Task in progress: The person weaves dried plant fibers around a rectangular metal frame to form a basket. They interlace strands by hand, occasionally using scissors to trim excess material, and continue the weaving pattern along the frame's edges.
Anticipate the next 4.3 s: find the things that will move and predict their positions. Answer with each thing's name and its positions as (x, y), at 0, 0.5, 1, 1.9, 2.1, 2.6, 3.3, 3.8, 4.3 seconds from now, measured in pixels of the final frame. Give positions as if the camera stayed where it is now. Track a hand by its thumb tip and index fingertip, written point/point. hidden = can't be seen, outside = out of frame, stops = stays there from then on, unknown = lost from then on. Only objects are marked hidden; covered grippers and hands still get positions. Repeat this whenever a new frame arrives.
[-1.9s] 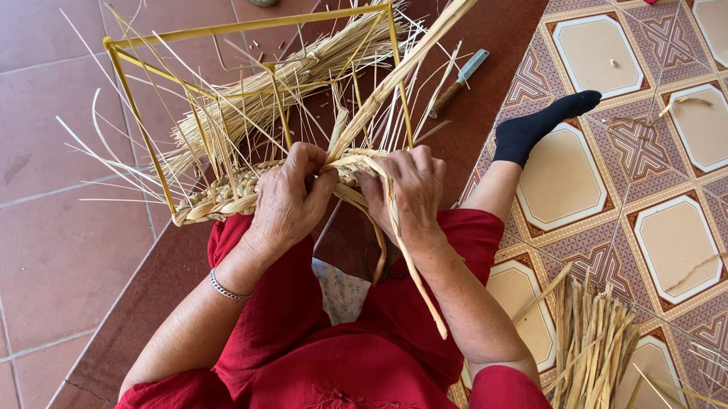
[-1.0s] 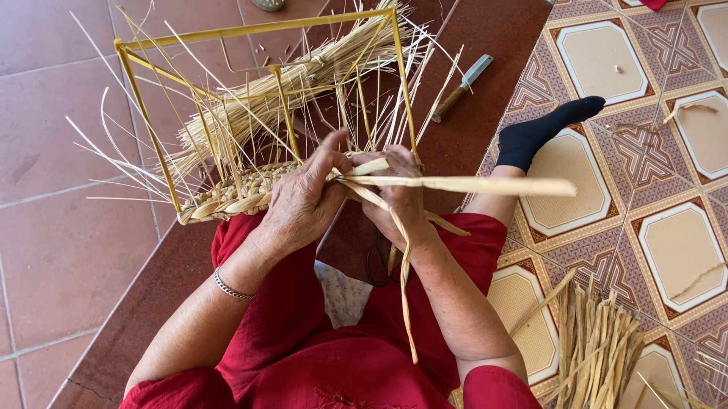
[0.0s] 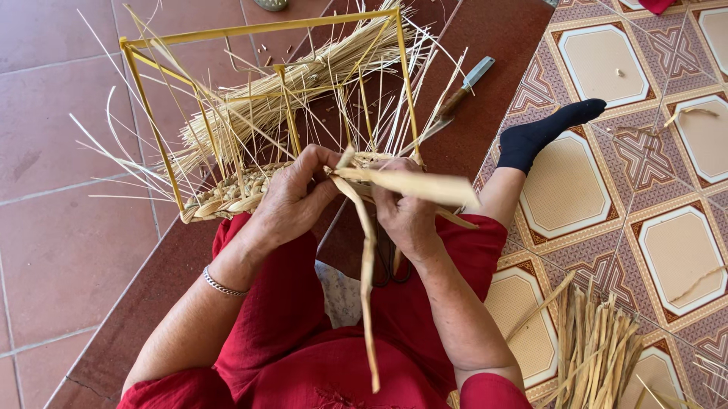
left hand: (341, 184)/(338, 167) (346, 198)/(352, 179) (353, 194)/(343, 189) (350, 164)/(356, 140) (351, 167)/(356, 126) (359, 168)/(340, 148) (364, 173)/(368, 161) (375, 207)/(368, 190) (368, 193)/(373, 187)
right hand: (373, 179)/(376, 169) (341, 193)/(343, 194) (371, 183)/(374, 163) (368, 198)/(386, 201) (388, 174)/(399, 167) (388, 163)/(396, 160) (376, 214)/(378, 201) (397, 197)/(405, 186) (387, 178)/(412, 169)

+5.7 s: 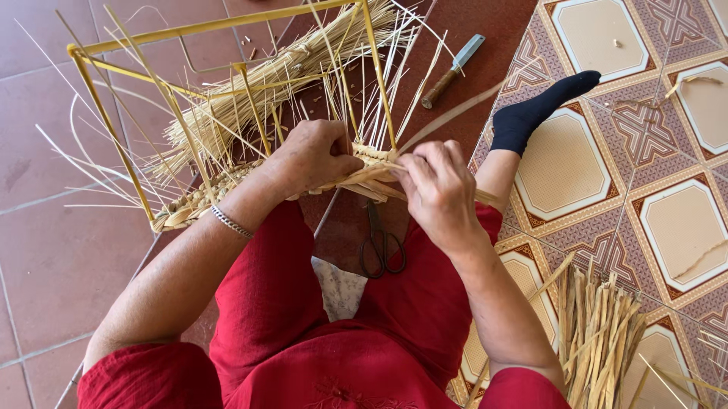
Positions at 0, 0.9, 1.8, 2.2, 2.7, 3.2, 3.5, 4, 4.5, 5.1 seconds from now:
left hand: (358, 163)/(342, 155) (364, 178)/(358, 162) (366, 164)/(355, 160) (376, 183)/(367, 173) (375, 182)/(363, 177) (369, 161)/(359, 162) (369, 163)/(357, 160) (364, 154)/(354, 136) (378, 167)/(376, 153) (381, 147)/(367, 138)
right hand: (392, 171)/(397, 164) (397, 188)/(405, 188) (369, 188)/(368, 180) (380, 169)/(382, 151) (382, 163)/(406, 159) (385, 175)/(402, 172) (380, 216)/(393, 200) (400, 155)/(398, 153) (403, 146)/(413, 140) (390, 128)/(379, 123)

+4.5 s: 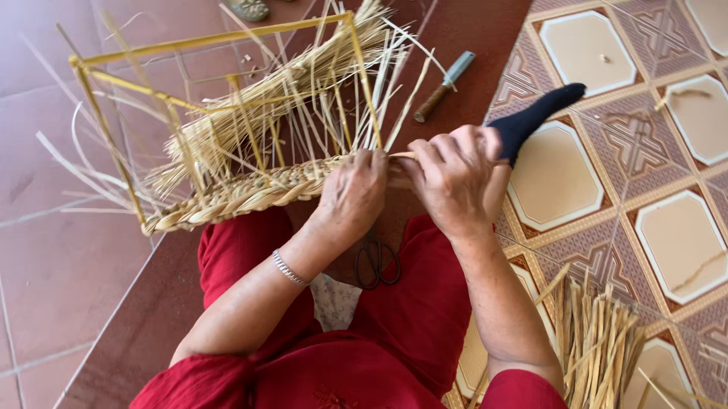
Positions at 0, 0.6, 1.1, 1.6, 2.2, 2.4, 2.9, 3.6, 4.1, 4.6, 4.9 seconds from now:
left hand: (377, 171)/(375, 156) (380, 150)/(366, 142) (368, 160)/(374, 160) (372, 153)/(373, 150) (384, 141)/(366, 141) (381, 136)/(365, 139) (382, 140)/(367, 137) (375, 176)/(383, 166) (354, 169)/(345, 202) (342, 169)/(334, 202) (388, 240)/(366, 240)
right hand: (401, 149)/(411, 143) (389, 132)/(378, 127) (385, 134)/(370, 129) (389, 140)/(386, 142) (425, 144)/(408, 146) (435, 143)/(423, 154) (451, 148)/(438, 156) (395, 196)/(397, 186) (419, 159)/(409, 165) (424, 160)/(412, 166) (398, 150)/(395, 153)

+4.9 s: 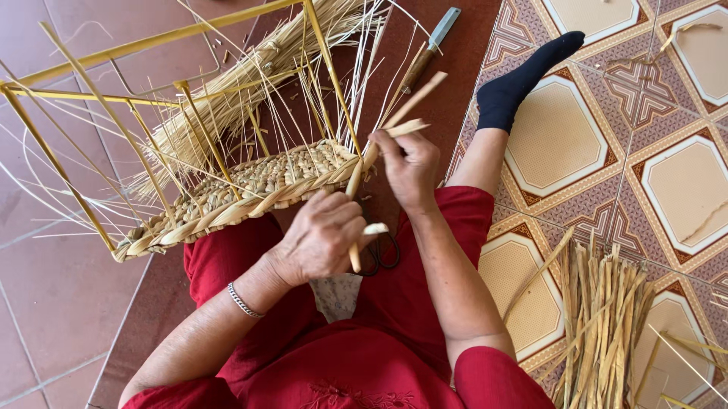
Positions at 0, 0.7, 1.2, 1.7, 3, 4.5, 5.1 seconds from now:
partly woven basket on yellow metal frame: (210, 148) (211, 146) (212, 148) (210, 147) (257, 105) (347, 82) outside
left hand: (371, 236)/(348, 237) (335, 180)/(345, 154) (350, 140)/(336, 131) (323, 190)/(313, 191) (125, 131)/(128, 134) (269, 167)/(270, 155) (227, 189)/(227, 178)
right hand: (375, 137)/(373, 140) (358, 139)/(353, 123) (355, 140)/(353, 126) (346, 137)/(349, 143) (379, 70)/(382, 52) (540, 105)/(523, 114) outside

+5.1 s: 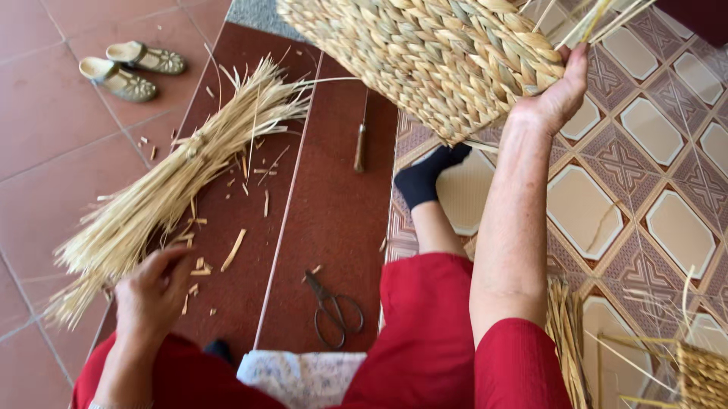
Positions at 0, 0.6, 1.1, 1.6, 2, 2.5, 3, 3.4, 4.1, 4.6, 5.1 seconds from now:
partly woven basket on yellow metal frame: (444, 51) (459, 59) (451, 76) (456, 114) stops
wooden-handled knife: (363, 127) (363, 127) (363, 127) (363, 127) (364, 138) (361, 165) (368, 160) (361, 210) (373, 202) (385, 199) (385, 199)
black metal scissors: (328, 307) (328, 307) (328, 307) (328, 307) (328, 307) (328, 307) (328, 307) (342, 237) (326, 206) (318, 207) (350, 201)
bundle of flat brown dried stalks: (565, 347) (565, 347) (565, 347) (565, 347) (565, 347) (565, 347) (565, 347) (565, 347) (565, 347) (525, 323) (515, 329)
left hand: (189, 262)/(187, 250) (217, 267)/(216, 262) (220, 276)/(219, 271) (242, 235)/(243, 226) (213, 237)/(214, 225) (180, 240)/(180, 232) (332, 272)/(324, 273) (346, 267)/(347, 245) (327, 223)/(332, 203) (322, 221)/(319, 204) (438, 276)/(437, 269)
right hand: (590, 52)/(567, 52) (573, 67)/(557, 73) (554, 78)/(552, 84) (382, 135)/(391, 117) (368, 180)/(373, 158) (360, 194)/(370, 187) (375, 189)/(372, 188) (359, 232)/(362, 234) (373, 227)/(388, 209) (553, 291)/(562, 302) (521, 293)/(527, 299)

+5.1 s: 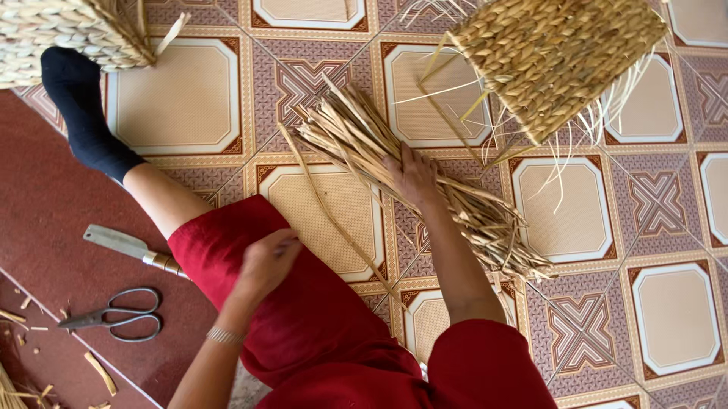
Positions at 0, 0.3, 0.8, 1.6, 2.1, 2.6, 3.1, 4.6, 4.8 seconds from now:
bundle of flat brown dried stalks: (412, 184) (400, 198) (373, 208) (375, 208) (382, 177) (346, 231) (353, 222) (332, 226) (331, 226)
single long dried stalk: (330, 218) (330, 213) (309, 212) (199, 246) (215, 254) (295, 226) (287, 215) (307, 204) (314, 208)
left hand: (294, 243)/(290, 232) (345, 219)/(324, 209) (326, 211)/(324, 217) (213, 241)/(225, 239) (234, 242)/(244, 235) (306, 220)/(310, 212) (315, 220)/(313, 214) (307, 210)/(303, 199) (312, 213)/(308, 206)
right hand: (385, 157)/(402, 141) (364, 183)/(384, 162) (344, 200)/(360, 170) (348, 206)/(358, 178) (363, 187)/(366, 154) (339, 243)/(329, 198) (328, 224)/(332, 183) (316, 215)/(315, 208) (324, 209)/(324, 209)

